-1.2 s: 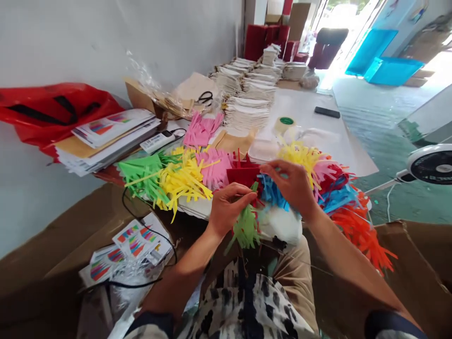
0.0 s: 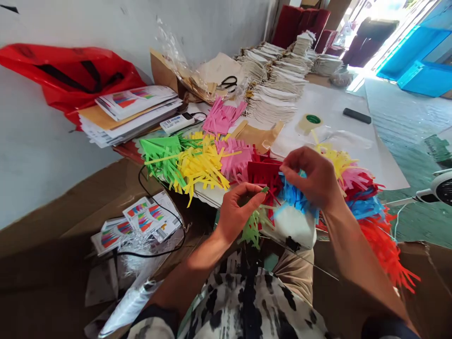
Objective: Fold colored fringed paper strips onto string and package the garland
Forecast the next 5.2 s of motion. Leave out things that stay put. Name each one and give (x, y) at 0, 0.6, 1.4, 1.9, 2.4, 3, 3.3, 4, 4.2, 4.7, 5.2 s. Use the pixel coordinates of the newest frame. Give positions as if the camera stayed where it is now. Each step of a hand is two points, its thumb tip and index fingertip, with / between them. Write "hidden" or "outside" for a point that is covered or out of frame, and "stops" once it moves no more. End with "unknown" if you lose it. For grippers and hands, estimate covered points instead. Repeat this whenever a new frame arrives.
green fringed paper tassel: (253, 224) (261, 221) (269, 221) (281, 221) (294, 191) (303, 166) stops
green fringed paper tassel: hidden hidden hidden hidden hidden hidden hidden (152, 154) (156, 151) (176, 101) (266, 151)
left hand: (267, 194)/(263, 195) (291, 219)/(285, 219) (298, 226)/(291, 218) (298, 223)/(293, 229) (171, 146)/(175, 147) (154, 145)/(152, 148) (147, 143)/(148, 147) (146, 131)/(150, 145) (150, 142)/(148, 139) (156, 148)/(153, 139) (177, 142)/(191, 141)
right hand: (282, 168)/(284, 163) (295, 214)/(295, 213) (296, 220)/(294, 219) (302, 213)/(295, 205) unknown

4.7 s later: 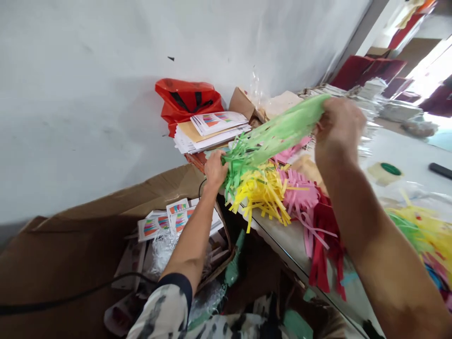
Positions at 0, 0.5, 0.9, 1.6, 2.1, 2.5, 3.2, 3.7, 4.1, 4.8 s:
green fringed paper tassel: (277, 135) (414, 220) outside outside (384, 318) (393, 332) (391, 324) (385, 320) (380, 316) (395, 327)
left hand: (226, 164)/(226, 156) (296, 179)/(302, 179) outside outside (365, 279)/(361, 266) outside/(401, 336) (376, 333)/(371, 326) (368, 302)/(356, 300) (358, 297)/(349, 296) (389, 334)/(407, 331)

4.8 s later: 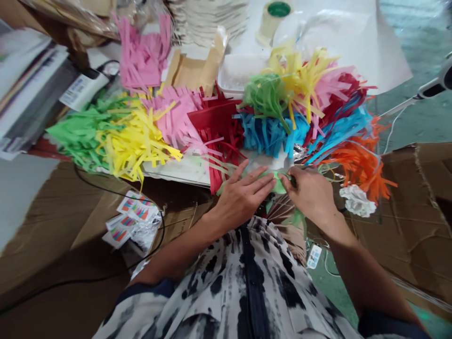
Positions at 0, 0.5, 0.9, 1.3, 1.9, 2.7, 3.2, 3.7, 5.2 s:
green fringed paper tassel: (275, 183) (277, 180) (264, 183) (274, 183) (269, 176) (272, 181) (268, 183) (267, 183) (272, 181)
left hand: (264, 193)/(276, 182) (268, 206)/(279, 191) (234, 192)/(234, 193) (258, 199)/(270, 189) (261, 190)/(266, 181) (261, 190)/(266, 182) (250, 185)/(248, 187) (249, 179)/(246, 180) (267, 187)/(267, 184)
right hand: (282, 176)/(288, 180) (295, 203)/(283, 189) (288, 201)/(282, 192) (283, 198)/(281, 191) (275, 192)/(270, 185) (283, 186)/(274, 184) (289, 183)/(290, 187) (282, 180)/(290, 183) (279, 184)/(276, 183)

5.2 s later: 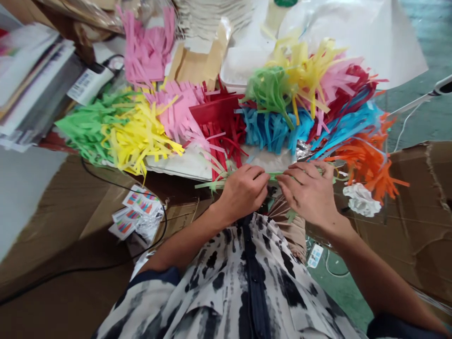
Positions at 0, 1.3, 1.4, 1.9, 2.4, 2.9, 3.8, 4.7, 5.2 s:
green fringed paper tassel: (273, 177) (265, 177) (261, 177) (273, 177) (272, 176) (274, 176) (271, 206) (254, 223) (266, 209)
left hand: (268, 183)/(268, 180) (242, 178)/(250, 181) (235, 177)/(243, 181) (264, 175)/(263, 177) (261, 173)/(255, 174) (263, 177)/(270, 173) (273, 209)/(275, 201) (282, 201)/(267, 201) (287, 212)/(280, 210)
right hand: (281, 181)/(277, 180) (293, 184)/(283, 179) (295, 185)/(283, 179) (285, 179)/(279, 178) (289, 176)/(289, 177) (287, 177)/(280, 174) (285, 199)/(278, 203) (274, 186)/(271, 190) (319, 189)/(311, 189)

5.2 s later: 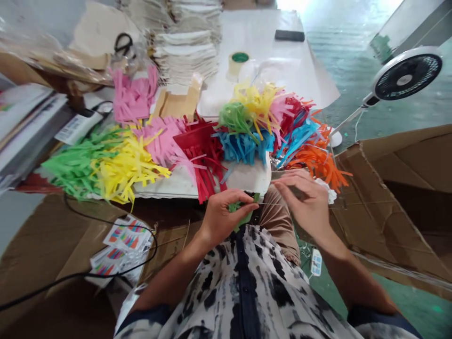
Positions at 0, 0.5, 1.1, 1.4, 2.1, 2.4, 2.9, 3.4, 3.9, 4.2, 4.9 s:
green fringed paper tassel: (244, 209) (249, 219) (231, 210) (223, 210) (212, 206) (213, 192) (227, 202) (228, 201) (235, 200) (244, 202) (241, 153)
left hand: (260, 207)/(255, 207) (267, 203)/(261, 199) (234, 180)/(232, 186) (216, 180)/(218, 186) (192, 182)/(198, 187) (196, 188)/(199, 190) (222, 204)/(224, 203) (230, 204)/(224, 200) (243, 203)/(239, 199) (241, 205)/(242, 212) (227, 196)/(225, 184)
right hand: (279, 185)/(274, 186) (327, 167)/(322, 168) (212, 101)/(211, 103) (213, 113)/(212, 111) (191, 109)/(196, 109) (202, 187)/(205, 182) (224, 204)/(232, 204) (229, 208)/(232, 203) (235, 200)/(249, 202) (251, 186)/(259, 190) (249, 121)/(249, 128)

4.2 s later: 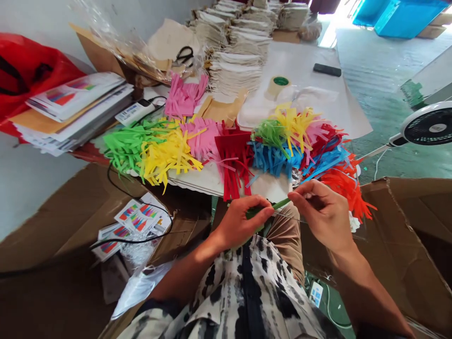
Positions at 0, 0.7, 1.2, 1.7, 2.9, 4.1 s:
green fringed paper tassel: (265, 209) (268, 164) (271, 125) stops
thin white string: hidden hidden hidden hidden (149, 271) (236, 276)
left hand: (275, 209)/(271, 215) (255, 199)/(254, 187) (248, 227)/(250, 226) (153, 297)/(154, 320) (149, 276)/(141, 260) (148, 268)/(151, 265)
right hand: (289, 193)/(293, 199) (300, 137)/(294, 143) (276, 156)/(277, 150) (184, 265)/(180, 269) (157, 266)/(156, 267) unknown

